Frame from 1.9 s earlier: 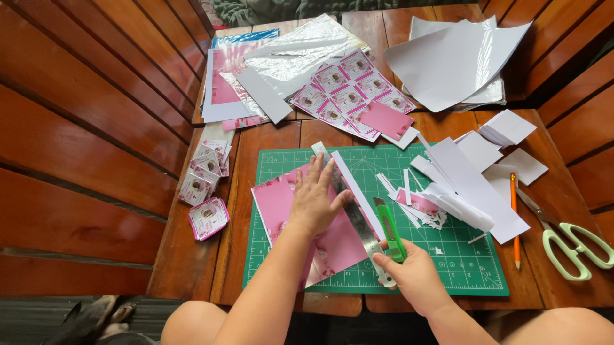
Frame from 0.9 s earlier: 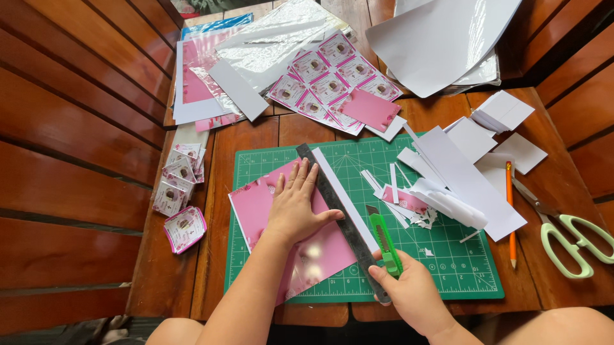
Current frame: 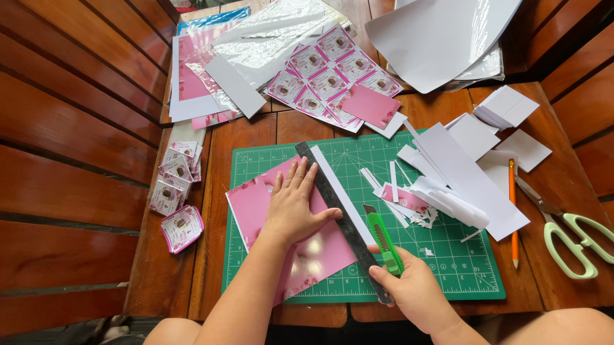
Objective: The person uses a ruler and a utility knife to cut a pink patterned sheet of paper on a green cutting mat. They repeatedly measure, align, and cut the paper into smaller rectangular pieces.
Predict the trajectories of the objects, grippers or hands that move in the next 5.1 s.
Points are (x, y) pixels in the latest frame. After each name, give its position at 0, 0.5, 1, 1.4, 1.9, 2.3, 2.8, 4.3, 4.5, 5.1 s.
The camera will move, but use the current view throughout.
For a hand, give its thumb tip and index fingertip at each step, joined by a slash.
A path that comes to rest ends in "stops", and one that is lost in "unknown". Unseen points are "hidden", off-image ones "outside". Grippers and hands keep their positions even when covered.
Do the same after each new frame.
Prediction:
right hand: (371, 268)/(367, 248) (371, 268)/(367, 249) (379, 277)/(377, 267) (379, 276)/(376, 267) (381, 275)/(377, 267) (381, 275)/(378, 267) (381, 275)/(378, 267) (381, 275)/(378, 268) (380, 275)/(381, 272) (379, 275)/(383, 275)

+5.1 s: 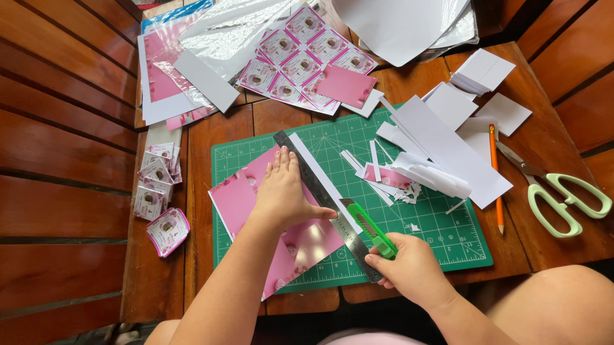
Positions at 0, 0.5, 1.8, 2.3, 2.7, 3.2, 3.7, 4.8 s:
green utility knife: (369, 229) (369, 232) (300, 150) (297, 150) (295, 150) (304, 165) (324, 195) (371, 255)
right hand: (367, 257)/(371, 256) (368, 258)/(373, 260) (312, 163)/(303, 140) (307, 156)/(297, 141) (305, 158)/(297, 143) (317, 169)/(307, 158) (339, 207)/(326, 191) (394, 286)/(379, 249)

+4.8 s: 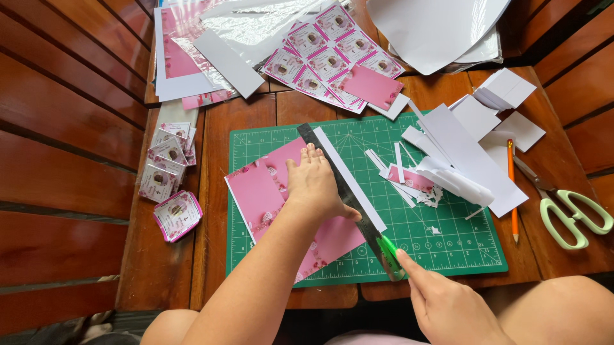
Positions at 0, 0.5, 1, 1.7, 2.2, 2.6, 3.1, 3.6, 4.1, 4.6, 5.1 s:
pink patterned paper sheet: (294, 209) (294, 209) (294, 210) (295, 210) (295, 210) (296, 211) (297, 213) (299, 210) (303, 218) (276, 200) (316, 191)
metal ruler: (350, 201) (350, 201) (351, 202) (351, 201) (351, 201) (351, 203) (347, 197) (351, 195) (353, 201) (396, 169) (457, 162)
green utility knife: (391, 254) (423, 248) (423, 254) (424, 255) (416, 253) (391, 204) (382, 227) (390, 219) (392, 221) (452, 227) (507, 246)
long white paper strip: (350, 178) (350, 178) (350, 178) (350, 178) (352, 178) (363, 142) (364, 133) stops
right hand: (414, 286)/(400, 249) (445, 263)/(429, 236) (443, 265)/(425, 241) (444, 266)/(424, 246) (428, 256)/(410, 235) (394, 212)/(391, 172) (368, 257)/(391, 224) (393, 251)/(391, 232) (392, 257)/(392, 236) (424, 247)/(420, 231) (470, 247)/(473, 234)

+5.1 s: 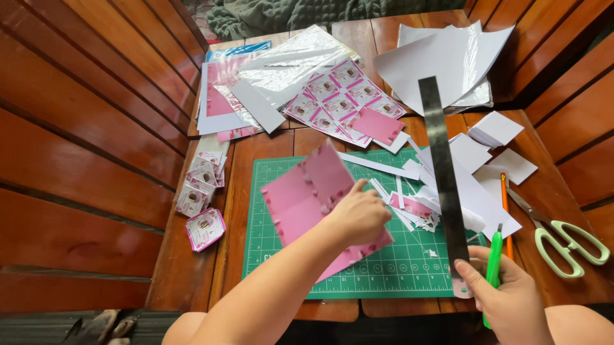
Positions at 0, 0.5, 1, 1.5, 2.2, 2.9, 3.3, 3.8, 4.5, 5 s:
pink patterned paper sheet: (324, 211) (314, 231) (308, 240) (309, 240) (310, 238) (310, 239) (308, 239) (309, 239) hidden hidden
metal ruler: (446, 187) (414, 208) (350, 217) (353, 222) stops
green utility knife: (494, 264) (461, 267) (399, 254) (395, 250) (396, 250) (399, 255) (393, 284) (386, 286) stops
left hand: (386, 226)/(383, 225) (371, 236)/(374, 238) (342, 201)/(319, 165) (349, 219)/(325, 177) (348, 218)/(324, 177) (349, 217)/(325, 175) (361, 238)/(322, 176) (360, 237)/(321, 177) unknown
right hand: (460, 263)/(464, 253) (437, 272)/(431, 262) (386, 264)/(378, 254) (388, 266)/(377, 248) (389, 268)/(377, 248) (392, 270)/(380, 253) (388, 295)/(393, 270) (390, 300)/(389, 268) stops

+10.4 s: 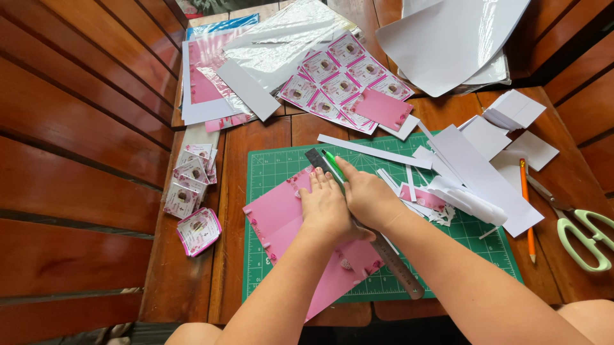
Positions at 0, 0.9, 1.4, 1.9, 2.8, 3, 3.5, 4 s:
green utility knife: (334, 166) (329, 168) (343, 191) (377, 231) (411, 278) (435, 266) (439, 269) (438, 272)
left hand: (378, 242)/(329, 173) (376, 241)/(329, 173) (359, 227)/(330, 173) (374, 239)/(326, 171) stops
right hand: (349, 184)/(338, 159) (341, 176)/(330, 163) (356, 191)/(341, 179) (393, 240)/(378, 222) (443, 308)/(420, 270) (461, 290)/(434, 262) (463, 279)/(441, 258) (461, 280)/(439, 262)

